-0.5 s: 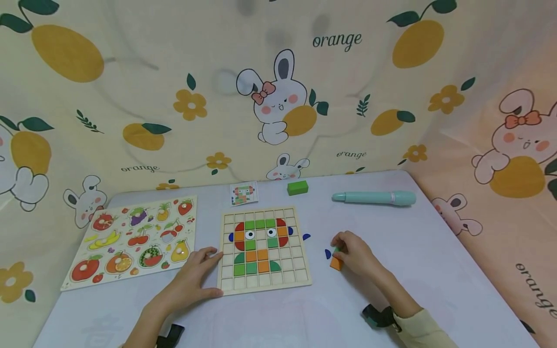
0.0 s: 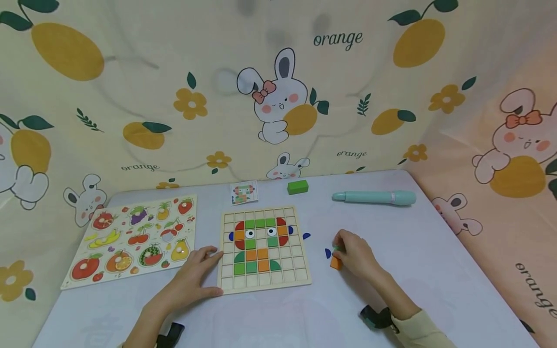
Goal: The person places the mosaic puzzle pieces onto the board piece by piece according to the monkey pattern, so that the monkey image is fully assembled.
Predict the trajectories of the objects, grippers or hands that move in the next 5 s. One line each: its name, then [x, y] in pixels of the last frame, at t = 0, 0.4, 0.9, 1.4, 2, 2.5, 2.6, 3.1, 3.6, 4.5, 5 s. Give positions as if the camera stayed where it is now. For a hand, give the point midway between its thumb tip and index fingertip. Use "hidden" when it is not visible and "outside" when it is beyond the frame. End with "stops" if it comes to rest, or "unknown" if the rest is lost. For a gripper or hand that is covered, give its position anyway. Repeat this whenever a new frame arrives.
green square tile: [318, 248] [301, 247] [251, 277] stops
orange square tile: [335, 262] [335, 262] [335, 262] [335, 262] [335, 262] [335, 262] [335, 262] [337, 263] [295, 270] [264, 278] [263, 279]
right hand: [340, 249] [304, 245] [253, 275] [255, 279] [258, 282] [320, 262] [330, 260] [339, 265] [297, 268] [269, 277] [269, 278]

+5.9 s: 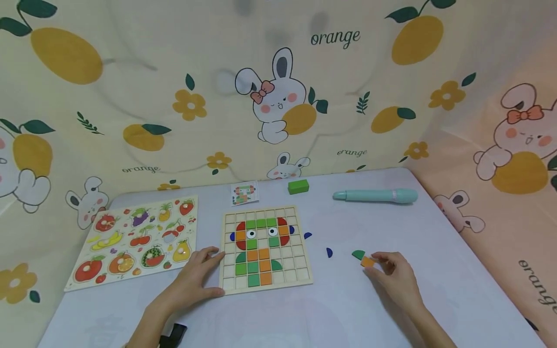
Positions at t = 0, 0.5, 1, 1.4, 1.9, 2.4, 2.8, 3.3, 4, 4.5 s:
orange square tile: [367, 262] [365, 263] [261, 276] [243, 278] stops
green quarter-circle tile: [359, 254] [359, 254] [359, 254] [359, 254] [359, 254] [359, 254] [358, 254] [358, 253] [256, 263] [237, 268]
right hand: [372, 262] [364, 263] [264, 273] [244, 278] [244, 280] [263, 268] [351, 248] [363, 254] [262, 260] [240, 269]

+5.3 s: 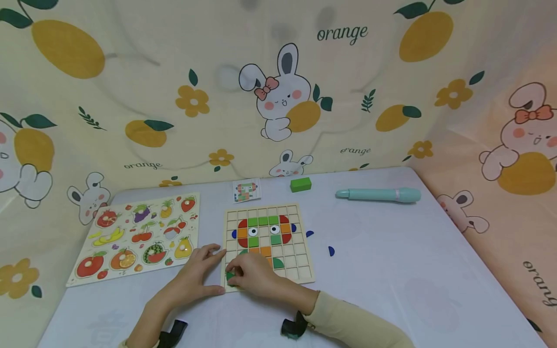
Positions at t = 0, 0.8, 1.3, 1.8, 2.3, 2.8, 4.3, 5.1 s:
blue semicircle tile: [332, 250] [332, 250] [332, 250] [332, 250] hidden hidden [229, 265] [228, 269]
right hand: [231, 278] [232, 280] [232, 282] [234, 281] [306, 240] [332, 248] [232, 263] [237, 271]

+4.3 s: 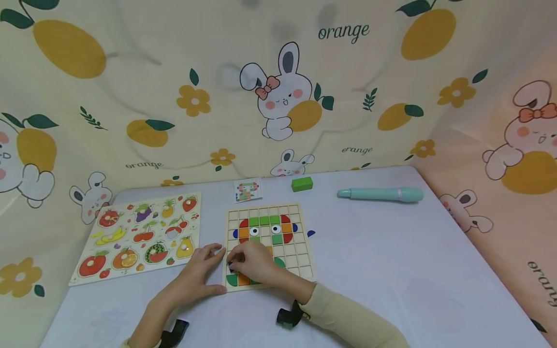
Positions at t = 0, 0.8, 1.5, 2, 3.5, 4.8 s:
blue semicircle tile: [311, 233] [311, 233] [310, 233] [310, 233] hidden [230, 255]
right hand: [233, 263] [238, 270] [292, 232] [314, 235] [236, 251] [239, 257]

